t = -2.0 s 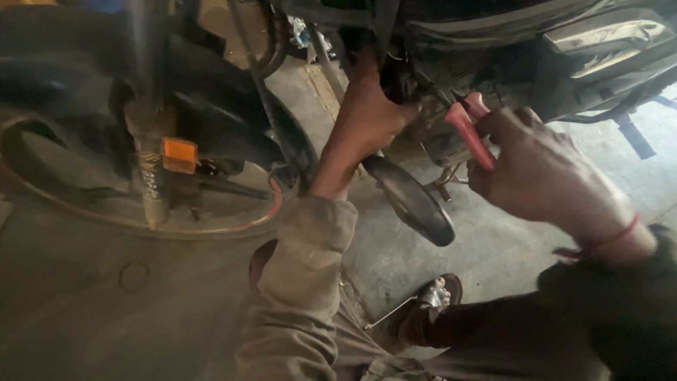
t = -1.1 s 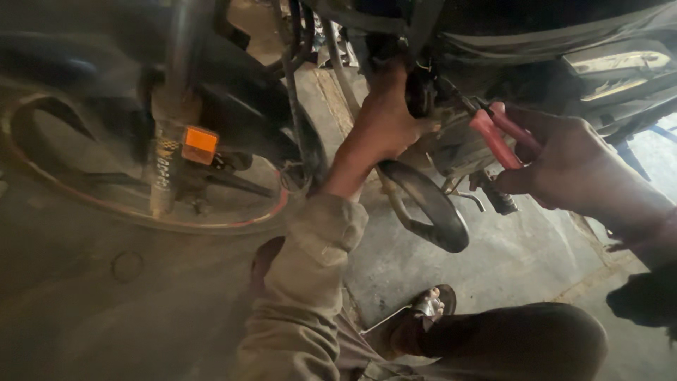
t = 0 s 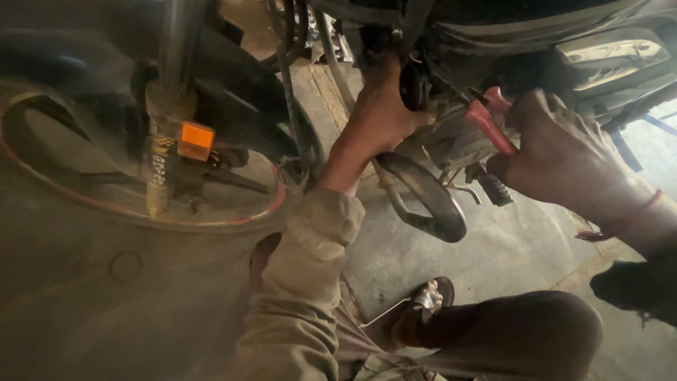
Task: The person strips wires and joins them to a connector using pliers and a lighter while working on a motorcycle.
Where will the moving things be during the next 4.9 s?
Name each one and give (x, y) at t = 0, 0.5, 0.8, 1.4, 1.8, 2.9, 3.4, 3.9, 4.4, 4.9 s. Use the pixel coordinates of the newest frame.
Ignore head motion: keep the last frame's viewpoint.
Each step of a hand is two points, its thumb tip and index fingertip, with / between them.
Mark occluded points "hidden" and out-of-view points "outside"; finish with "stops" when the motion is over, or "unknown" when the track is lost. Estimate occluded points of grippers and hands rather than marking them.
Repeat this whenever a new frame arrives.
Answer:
red-handled pliers: (483, 104) (479, 107) (479, 107) (481, 105) (500, 139) (481, 324) (487, 322) (458, 308) (466, 312) (452, 315)
short yellow wire: hidden hidden hidden hidden hidden hidden (458, 308) (430, 281) (424, 286) (438, 270)
left hand: (430, 114)/(401, 50) (432, 118)/(410, 55) (432, 116)/(411, 56) (430, 117)/(408, 56) (434, 113)/(398, 40) (455, 303)/(452, 319) (450, 304)/(452, 305) (423, 280)/(423, 283) (417, 281)/(412, 285) (436, 277)/(433, 272)
right hand: (495, 157)/(532, 114) (491, 180)/(509, 110) (500, 178)/(513, 98) (492, 175)/(504, 109) (521, 205)/(529, 167) (464, 323)/(491, 323) (475, 308)/(485, 308) (447, 335)/(444, 314) (461, 317)/(470, 312) (447, 326)/(451, 309)

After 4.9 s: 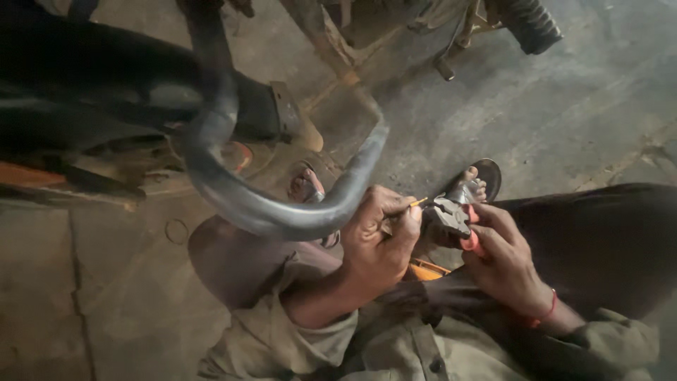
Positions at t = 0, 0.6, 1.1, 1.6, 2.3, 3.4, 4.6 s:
short yellow wire: (418, 202) (421, 202) (422, 204) (431, 208) (430, 204) (434, 212) (411, 199)
left hand: (415, 211)/(410, 206) (420, 210)/(412, 206) (425, 213)/(415, 208) (430, 217)/(423, 209) (424, 216)/(423, 201) (431, 230)/(428, 213) (404, 196)/(405, 201)
right hand: (464, 241)/(465, 223) (473, 232)/(480, 220) (472, 235)/(480, 220) (471, 238)/(478, 224) (473, 239)/(480, 224) (473, 248)/(481, 236) (471, 263)/(462, 238)

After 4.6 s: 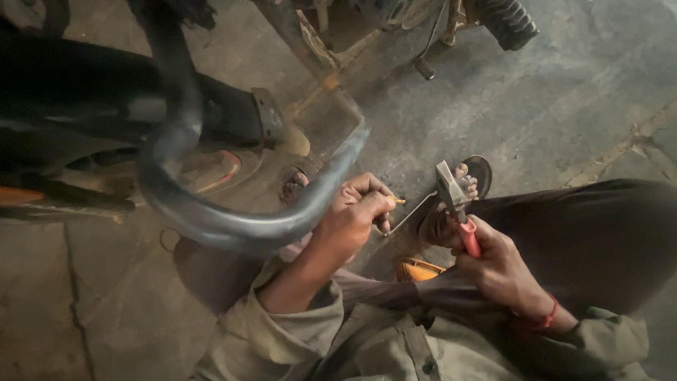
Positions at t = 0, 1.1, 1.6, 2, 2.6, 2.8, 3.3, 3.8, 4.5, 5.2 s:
red-handled pliers: (462, 218) (453, 232) (462, 234) (463, 232) (466, 226) (464, 228) (466, 230) (466, 234) (469, 220) (465, 189)
short yellow wire: (397, 200) (400, 211) (401, 218) (403, 217) (406, 208) (405, 209) (410, 211) (415, 204) (398, 192) (393, 187)
left hand: (389, 197)/(391, 201) (390, 206)/(385, 214) (397, 217)/(387, 218) (399, 212)/(396, 203) (399, 202)/(405, 190) (400, 202)/(404, 190) (405, 205)/(409, 196) (408, 209)/(412, 198) (388, 189)/(403, 183) (386, 195)/(392, 176)
right hand: (461, 261)/(451, 236) (452, 252)/(455, 234) (465, 248)/(467, 235) (463, 246)/(466, 232) (466, 242)/(469, 227) (466, 243)/(468, 228) (469, 247)/(471, 232) (466, 250)/(469, 237) (465, 255)/(458, 232) (461, 252)/(449, 216)

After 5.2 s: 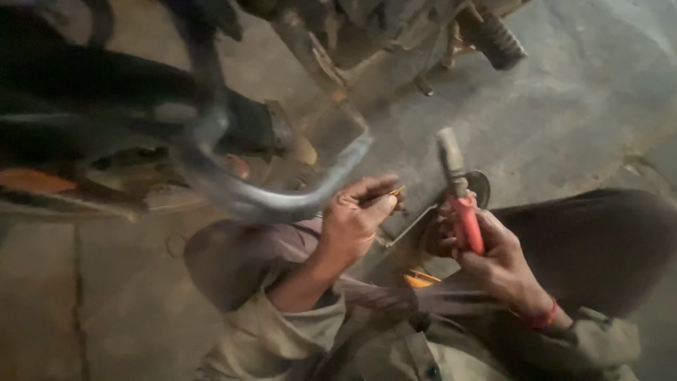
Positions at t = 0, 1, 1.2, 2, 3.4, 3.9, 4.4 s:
red-handled pliers: (462, 197) (424, 248) (428, 251) (432, 249) (461, 233) (467, 225) (459, 228)
left hand: (387, 200)/(393, 183) (387, 197)/(390, 184) (390, 198)/(395, 181) (381, 202)/(394, 183) (395, 210)/(404, 204) (399, 206)/(399, 195) (400, 210)/(395, 198)
right hand: (459, 257)/(448, 222) (445, 302)/(424, 290) (449, 305)/(425, 291) (460, 309)/(439, 291) (459, 249)/(458, 230) (461, 243)/(468, 228) (456, 241)/(460, 224)

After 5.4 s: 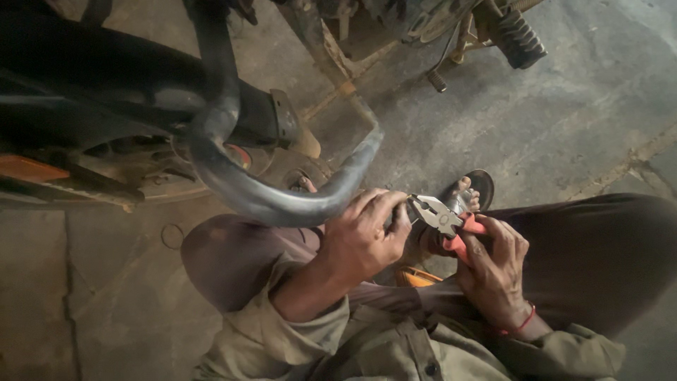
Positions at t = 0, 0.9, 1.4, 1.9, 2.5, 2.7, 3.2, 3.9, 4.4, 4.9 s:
red-handled pliers: (460, 232) (457, 235) (456, 237) (454, 238) (448, 240) (442, 248) (450, 233) (466, 238) (464, 236) (461, 235)
short yellow wire: (409, 198) hidden hidden hidden hidden hidden (397, 204) (399, 197) (409, 201) (411, 198)
left hand: (401, 206)/(401, 197) (395, 218)/(403, 197) (395, 219)/(401, 196) (394, 219)/(400, 201) (391, 216)/(393, 203) (381, 219)/(381, 216) (389, 207)/(393, 206) (395, 204)/(394, 200) (408, 209)/(401, 204) (405, 215)/(405, 199)
right hand: (461, 250)/(463, 231) (461, 260)/(461, 234) (462, 268)/(460, 239) (464, 266)/(460, 243) (463, 273)/(453, 243) (453, 273)/(441, 252) (459, 282)/(443, 254) (465, 256)/(468, 237) stops

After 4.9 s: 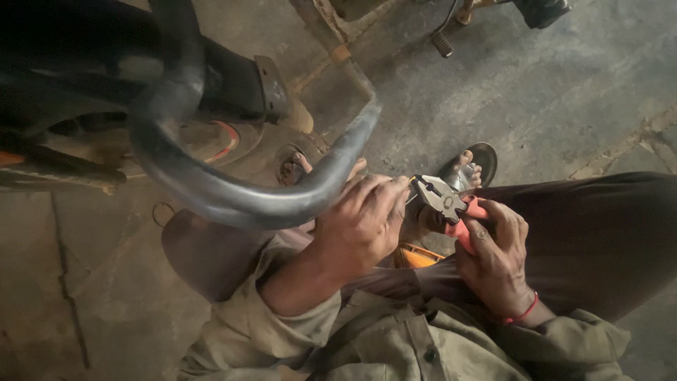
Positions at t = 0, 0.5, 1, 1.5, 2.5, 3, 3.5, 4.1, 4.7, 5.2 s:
red-handled pliers: (461, 216) (455, 215) (454, 218) (454, 219) (450, 208) (449, 210) (455, 216) (489, 223) (487, 230) (479, 228)
short yellow wire: (410, 179) hidden hidden hidden (407, 169) (404, 163) (400, 174) (408, 209) (411, 217) hidden
left hand: (403, 197)/(404, 181) (394, 201)/(397, 173) (393, 199)/(397, 178) (392, 199)/(396, 180) (401, 175)/(400, 174) (397, 167)/(397, 164) (391, 180)/(393, 171) (398, 213)/(407, 198) (405, 216)/(411, 210) (407, 210)/(413, 209)
right hand: (461, 236)/(465, 214) (458, 241)/(459, 216) (459, 243)/(458, 221) (463, 246)/(457, 223) (461, 243)/(452, 221) (454, 244)/(447, 218) (450, 242)/(454, 221) (483, 236)/(497, 224) (480, 242)/(492, 229) (476, 240)/(486, 228)

